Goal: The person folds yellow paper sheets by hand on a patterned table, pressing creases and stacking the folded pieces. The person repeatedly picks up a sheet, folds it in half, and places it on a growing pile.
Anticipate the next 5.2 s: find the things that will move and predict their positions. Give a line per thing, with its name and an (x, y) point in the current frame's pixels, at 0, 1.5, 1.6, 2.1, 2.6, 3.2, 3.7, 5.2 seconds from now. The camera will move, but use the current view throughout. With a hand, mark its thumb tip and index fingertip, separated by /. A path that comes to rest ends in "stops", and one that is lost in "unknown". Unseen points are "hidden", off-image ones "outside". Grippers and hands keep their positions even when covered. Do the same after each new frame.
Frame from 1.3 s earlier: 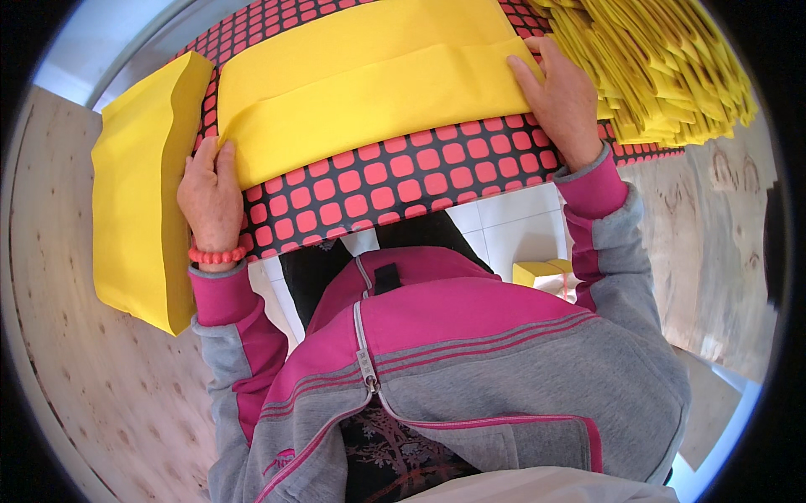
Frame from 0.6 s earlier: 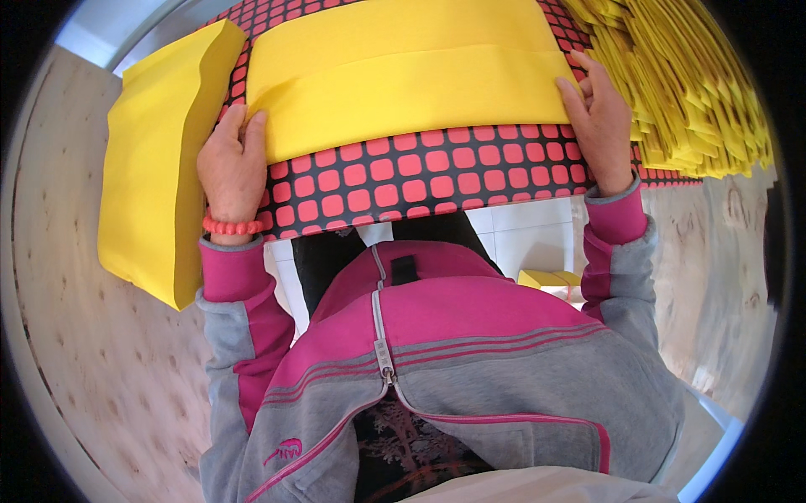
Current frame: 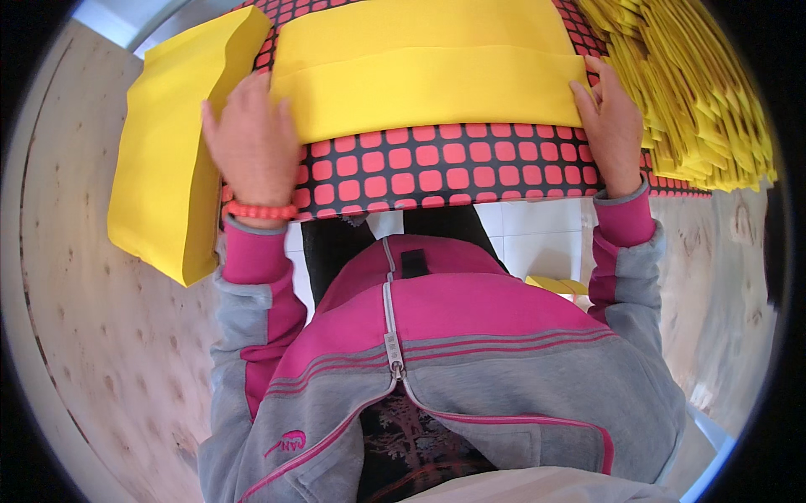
folded yellow paper with a pink stripe: (426, 65) (433, 60) (433, 60) (433, 60) (433, 60) (433, 60) (436, 49) (399, 152)
left hand: (288, 96)/(277, 76) (404, 149)/(390, 86) (388, 145)/(371, 84) (424, 174)/(415, 101) (359, 176)/(331, 109) (408, 138)/(414, 90) (363, 109)/(391, 86) (330, 232)/(353, 196)
right hand: (575, 85)/(586, 61) (441, 158)/(480, 97) (462, 156)/(505, 98) (506, 149)/(536, 106) (520, 155)/(542, 111) (510, 147)/(533, 107) (556, 121)/(563, 86) (555, 178)/(559, 124)

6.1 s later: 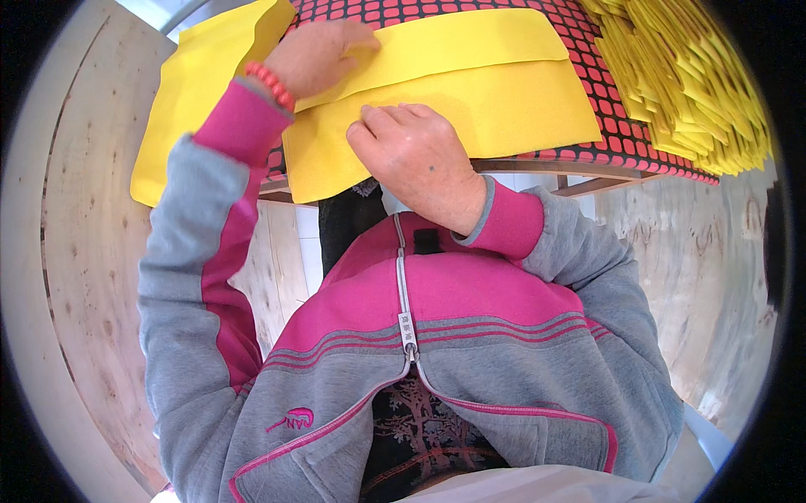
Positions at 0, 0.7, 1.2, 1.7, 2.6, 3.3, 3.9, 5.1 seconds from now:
folded yellow paper with a pink stripe: (443, 86) (433, 77) (421, 72) (419, 66) (429, 76) (426, 74) stops
left hand: (356, 61)/(367, 42) (327, 158)/(336, 128) (300, 148)/(305, 135) (288, 108)/(287, 107) (285, 101)/(277, 90) (415, 98)/(393, 50) (450, 81)/(423, 37) (441, 83)/(419, 40)
right hand: (380, 154)/(369, 136) (423, 132)/(418, 119) (568, 100)/(552, 79) (557, 44)/(545, 36) (552, 51)/(556, 27) (553, 48)/(555, 27) (548, 46)/(559, 15) (494, 49)/(484, 26)

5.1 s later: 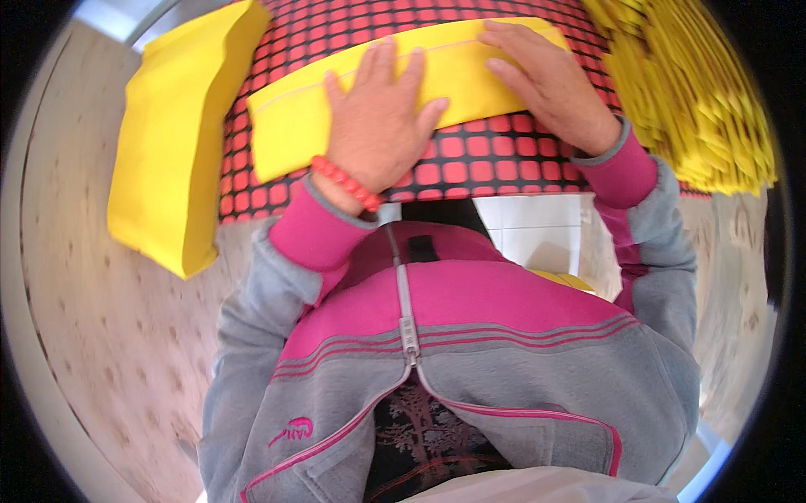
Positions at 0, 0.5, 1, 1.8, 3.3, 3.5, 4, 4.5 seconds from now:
folded yellow paper with a pink stripe: (413, 86) (413, 86) (413, 86) (413, 86) (413, 86) (414, 83) (427, 155) (440, 202)
left hand: (438, 105)/(413, 53) (375, 166)/(353, 140) (446, 106)/(429, 59) (403, 96)/(386, 46) (305, 175)/(267, 125) (360, 251)/(370, 213) (437, 196)/(465, 174) (395, 238)/(426, 204)
right hand: (498, 67)/(488, 39) (484, 86)/(485, 43) (483, 88)/(482, 42) (347, 80)/(347, 67) (516, 29)/(510, 7) (526, 36)/(530, 18) (558, 200)/(560, 194) (417, 108)/(376, 134)

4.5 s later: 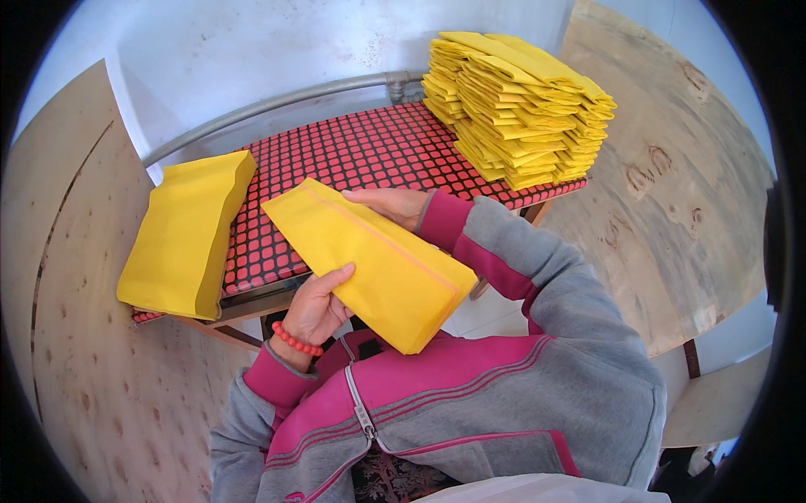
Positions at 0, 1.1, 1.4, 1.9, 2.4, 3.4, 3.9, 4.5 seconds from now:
folded yellow paper with a pink stripe: (371, 258) (332, 152) (335, 168) (327, 193) (333, 194) (333, 194) (328, 204) (327, 248)
left hand: (344, 265)/(361, 252) (333, 178)/(334, 170) (328, 188)/(335, 184) (306, 234)/(288, 232) (340, 234)/(322, 204) (358, 269)/(343, 215) (329, 303)/(323, 279) (267, 296)/(280, 287)
right hand: (344, 195)/(327, 221) (353, 103)/(335, 97) (349, 125)/(338, 126) (369, 166)/(368, 176) (320, 183)/(306, 169) (322, 136)/(315, 128) (329, 128)/(334, 120) (381, 157)/(379, 153)

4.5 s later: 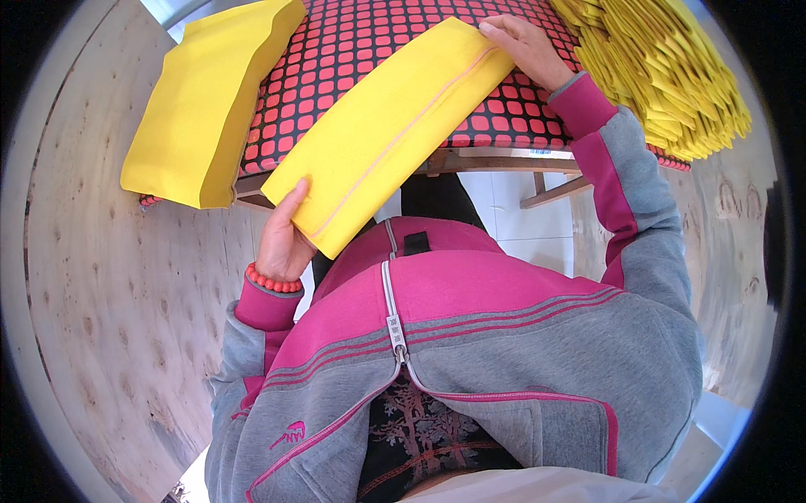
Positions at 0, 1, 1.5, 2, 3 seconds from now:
folded yellow paper with a pink stripe: (388, 128) (372, 138) (379, 132) (377, 111) (443, 72)
left hand: (297, 181)/(316, 166) (239, 173)/(296, 161) (294, 194)/(300, 173) (276, 193)/(271, 170) (256, 97)/(302, 81)
right hand: (482, 30)/(477, 25) (478, 8)/(472, 11) (477, 13)/(475, 18) (474, 13)/(460, 28) (610, 14)/(594, 10)

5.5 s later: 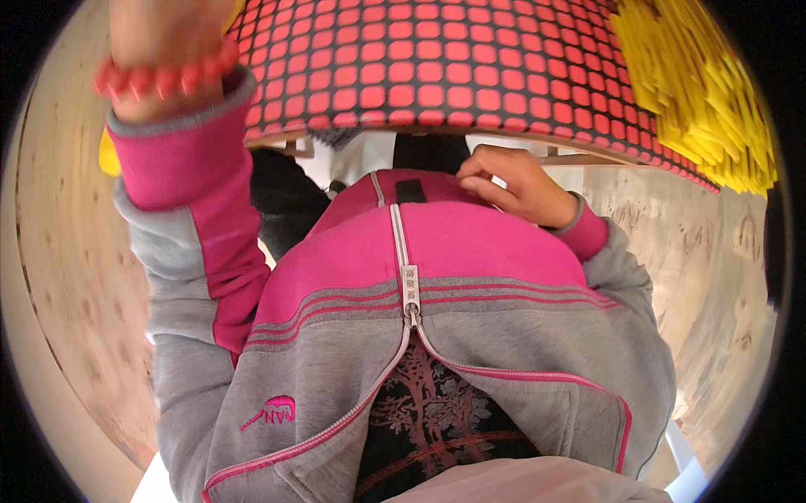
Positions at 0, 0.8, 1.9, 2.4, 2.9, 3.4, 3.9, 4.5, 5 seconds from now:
flat yellow paper sheet: (146, 102) (146, 102) (146, 102) (161, 119) (157, 116) stops
right hand: (463, 193)/(464, 183) (364, 123)/(362, 117) (173, 187)/(149, 194) (174, 179)/(163, 181) (169, 163)/(161, 164) (168, 175)/(157, 172) (167, 168)/(156, 164) stops

